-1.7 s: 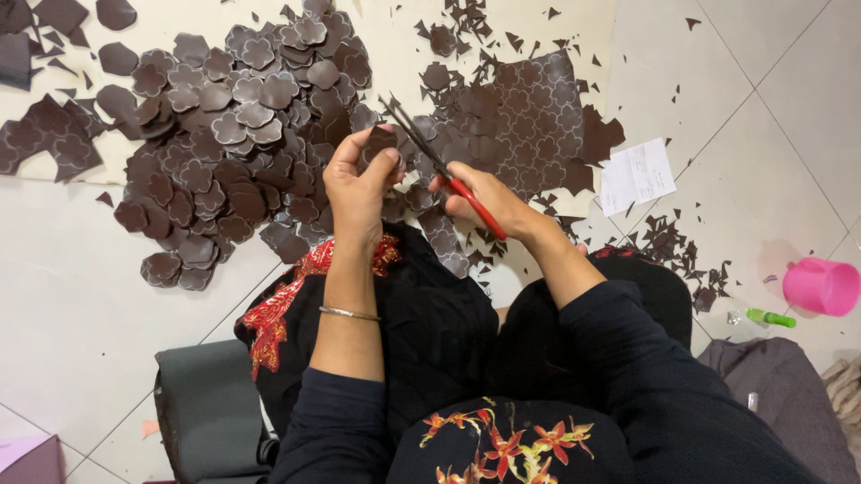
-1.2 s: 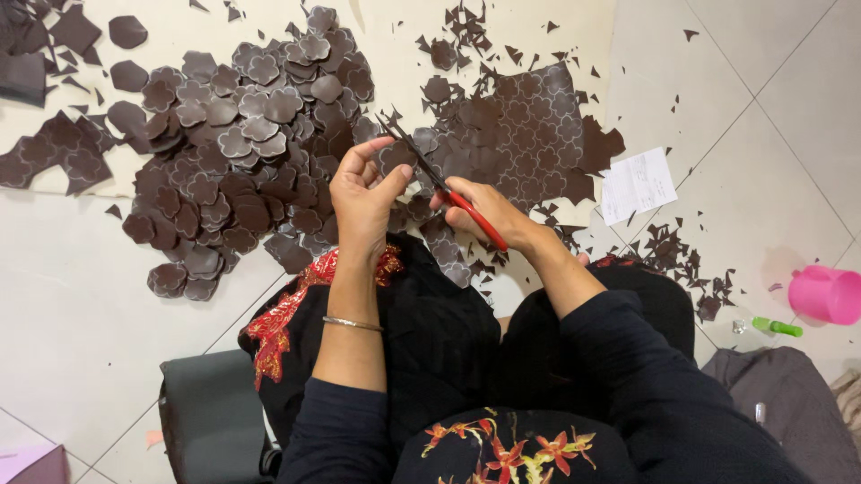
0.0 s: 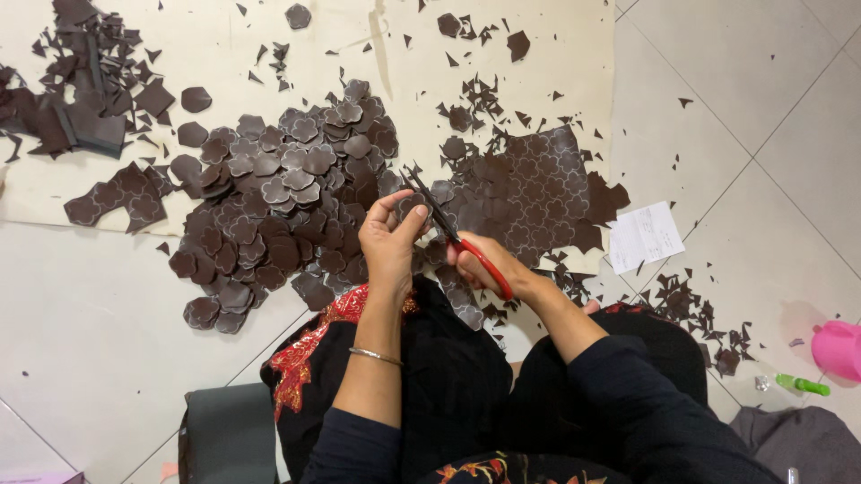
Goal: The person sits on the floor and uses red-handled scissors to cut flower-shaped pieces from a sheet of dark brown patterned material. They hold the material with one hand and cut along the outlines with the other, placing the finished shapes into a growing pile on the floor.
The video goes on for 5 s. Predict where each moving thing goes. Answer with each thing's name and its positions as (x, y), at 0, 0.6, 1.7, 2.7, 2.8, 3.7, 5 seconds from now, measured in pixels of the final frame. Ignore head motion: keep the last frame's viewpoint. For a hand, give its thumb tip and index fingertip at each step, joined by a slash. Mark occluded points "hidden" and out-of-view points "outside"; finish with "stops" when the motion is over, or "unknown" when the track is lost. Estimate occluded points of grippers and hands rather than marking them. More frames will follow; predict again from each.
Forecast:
red-handled scissors: (455, 238) (455, 236) (480, 203) (485, 205) (485, 206) (454, 236) (457, 235)
small brown flower cutout: (410, 211) (416, 217) (441, 214) (450, 224) (434, 216) (420, 208) (415, 206)
left hand: (421, 208)/(412, 193) (424, 210)/(415, 197) (441, 215)/(433, 191) (456, 229)/(453, 217) (443, 218)/(438, 205) (430, 208)/(419, 198) (426, 208)/(414, 193)
right hand: (462, 255)/(455, 262) (464, 251)/(461, 265) (466, 227)/(468, 230) (469, 231)/(469, 232) (471, 227)/(470, 230) (456, 258)/(444, 251) (470, 255)/(459, 262)

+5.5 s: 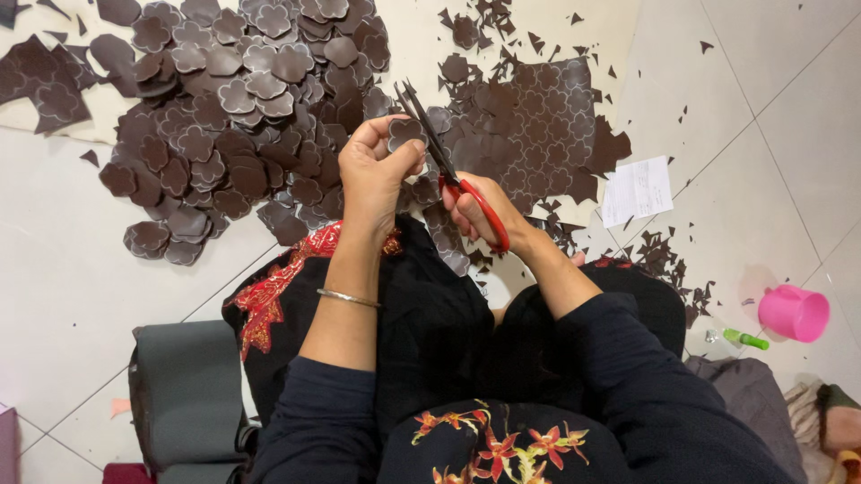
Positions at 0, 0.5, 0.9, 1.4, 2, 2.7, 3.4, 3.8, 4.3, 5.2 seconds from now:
red-handled scissors: (448, 173) (456, 164) (449, 172) (472, 147) (555, 113) (562, 113) (564, 114) (561, 114) stops
small brown flower cutout: (405, 136) (401, 133) (404, 134) (257, 93) hidden hidden hidden hidden hidden hidden
small brown flower cutout: hidden hidden hidden hidden (399, 127) (400, 130) (349, 126) (231, 96) hidden hidden
left hand: (418, 141)/(409, 121) (412, 143)/(410, 122) (416, 144)/(404, 118) (288, 116)/(236, 105) (406, 174)/(414, 145) (406, 172)/(412, 132) (362, 125)/(358, 102) (237, 105)/(212, 70) (414, 176)/(417, 138) (415, 195)/(440, 151)
right hand: (469, 200)/(455, 208) (470, 179)/(448, 195) (462, 192)/(450, 204) (483, 154)/(462, 181) (603, 106)/(517, 129) (610, 101)/(527, 124) (609, 100)/(529, 123) (607, 100)/(528, 123) (602, 96)/(526, 121) (598, 97)/(524, 122)

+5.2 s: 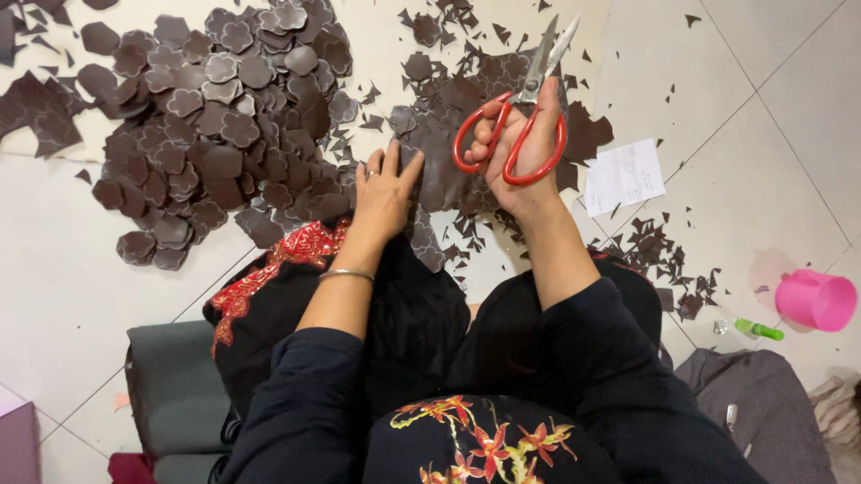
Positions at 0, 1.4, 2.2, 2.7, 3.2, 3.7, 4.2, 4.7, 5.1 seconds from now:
red-handled scissors: (523, 104) (517, 105) (510, 107) (497, 109) (524, 102) (478, 122) (465, 133) (415, 182) (413, 184)
brown patterned sheet piece: (437, 168) (437, 168) (393, 130) (406, 134) (420, 154) (414, 135) (359, 114) (322, 94) (335, 94)
left hand: (400, 195)/(420, 149) (322, 137)/(296, 84) (401, 150)/(406, 140) (368, 146)/(392, 148) (417, 187)/(423, 169) (417, 167)/(416, 140) (366, 130)/(369, 119) (354, 124)/(340, 105) (365, 126)/(355, 111)
right hand: (562, 83)/(492, 114) (550, 86)/(485, 118) (483, 104)/(472, 118) (448, 141)/(462, 122) (471, 128)/(484, 108) (441, 158)/(453, 137) (441, 152)/(441, 147) (404, 201)/(407, 199) (409, 206)/(411, 205)

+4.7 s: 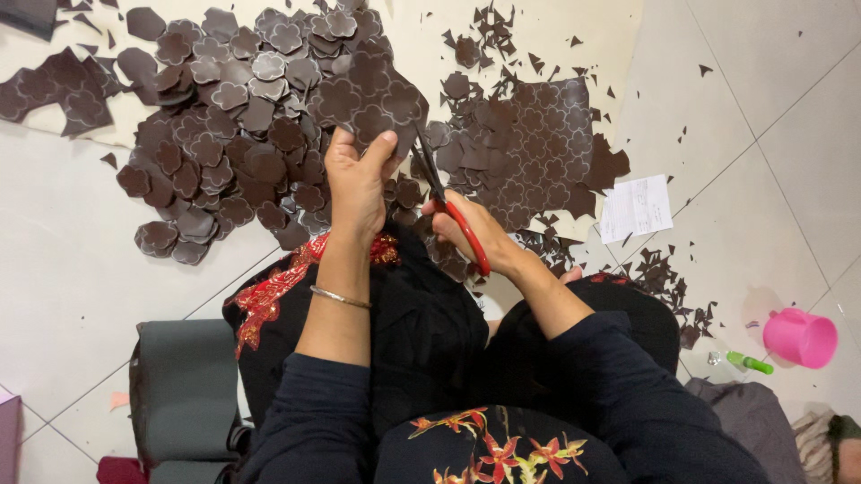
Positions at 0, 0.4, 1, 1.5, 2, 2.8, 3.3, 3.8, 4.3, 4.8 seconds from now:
red-handled scissors: (440, 196) (442, 197) (445, 196) (446, 193) (448, 192) (450, 193) (452, 190) (456, 190) stops
brown patterned sheet piece: (371, 102) (384, 104) (389, 104) (387, 103) (386, 101) (391, 108) (392, 107) (389, 110) stops
left hand: (391, 135)/(379, 115) (401, 137)/(392, 122) (408, 140)/(399, 129) (406, 139)/(396, 130) (406, 139)/(395, 127) (407, 143)/(404, 136) (404, 142)/(402, 135) (401, 146)/(401, 129) (399, 142)/(391, 122) (398, 143)/(392, 125)
right hand: (429, 214)/(428, 212) (441, 219)/(433, 218) (460, 214)/(448, 227) (458, 214)/(458, 227) (448, 210)/(456, 222) (453, 216)/(457, 221) (456, 217)/(459, 217) (457, 217)/(467, 219) (463, 216)/(465, 224) (470, 213)/(471, 227)

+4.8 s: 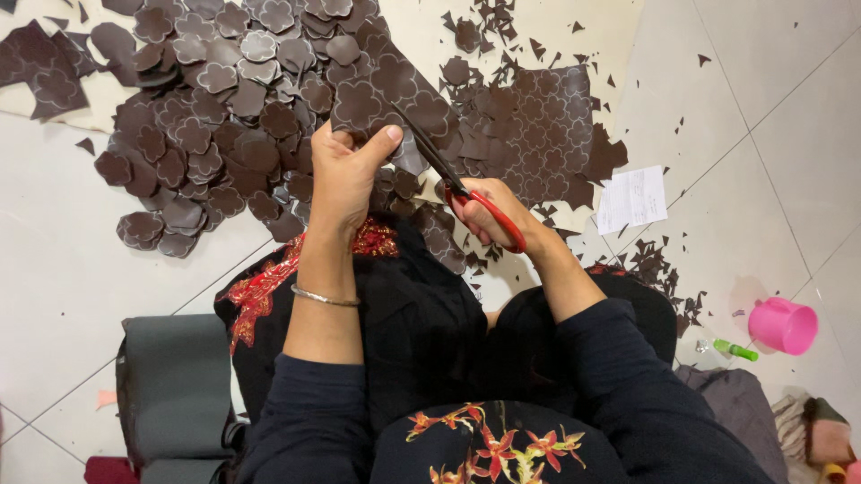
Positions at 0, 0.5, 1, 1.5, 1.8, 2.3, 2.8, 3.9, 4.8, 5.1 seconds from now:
red-handled scissors: (456, 186) (461, 187) (460, 186) (461, 187) (454, 182) (457, 185) (455, 184) (457, 182) (459, 175) (478, 153)
brown patterned sheet piece: (393, 101) (398, 106) (403, 114) (399, 113) (417, 124) (429, 129) (429, 129) (424, 125) (431, 157) (442, 150)
left hand: (396, 131)/(390, 112) (393, 138)/(390, 118) (402, 136)/(396, 107) (399, 136)/(393, 103) (408, 134)/(397, 85) (424, 143)/(410, 88) (424, 138)/(409, 87) (421, 140)/(407, 87) (416, 140)/(409, 97) (429, 142)/(421, 119)
right hand: (471, 205)/(469, 218) (456, 203)/(476, 217) (461, 208)/(476, 215) (459, 208)/(476, 217) (481, 205)/(460, 221) (485, 202)/(455, 218) (482, 198)/(461, 217) (474, 196)/(467, 217) (476, 186)/(469, 212) (452, 187)/(456, 175)

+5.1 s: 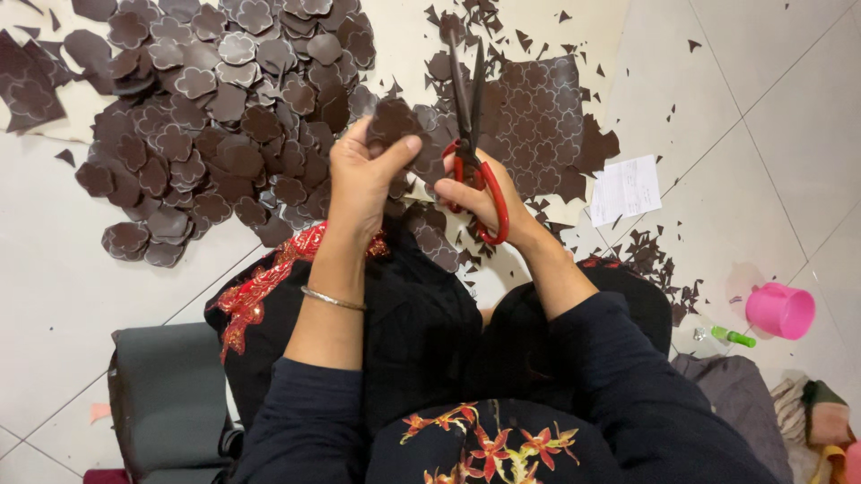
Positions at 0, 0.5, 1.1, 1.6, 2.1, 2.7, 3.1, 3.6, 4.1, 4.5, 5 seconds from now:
red-handled scissors: (467, 149) (501, 135) (495, 136) (506, 130) (497, 127) (486, 133) (460, 148) (571, 335) (615, 442) (608, 445) (613, 452)
brown patterned sheet piece: (430, 148) (446, 143) (438, 140) (449, 142) (407, 138) (430, 141) (395, 162) (516, 318) (590, 405) (588, 409) (593, 420)
small brown flower cutout: (391, 124) (399, 143) (390, 132) hidden hidden hidden hidden hidden hidden hidden hidden
left hand: (416, 140)/(408, 117) (414, 150)/(414, 144) (402, 145)/(403, 121) (380, 130)/(370, 112) (384, 156)/(384, 124) (412, 143)/(407, 122) (398, 151)/(396, 145) (526, 322)/(525, 311) (596, 415)/(588, 403) (598, 419)/(586, 411) (604, 431)/(593, 422)
right hand: (442, 185)/(446, 173) (468, 154)/(471, 152) (462, 158)/(460, 144) (480, 156)/(480, 158) (469, 149)/(471, 149) (449, 158)/(464, 152) (436, 172)/(440, 174) (572, 395)/(529, 313) outside/(563, 404) outside/(557, 400) outside/(554, 411)

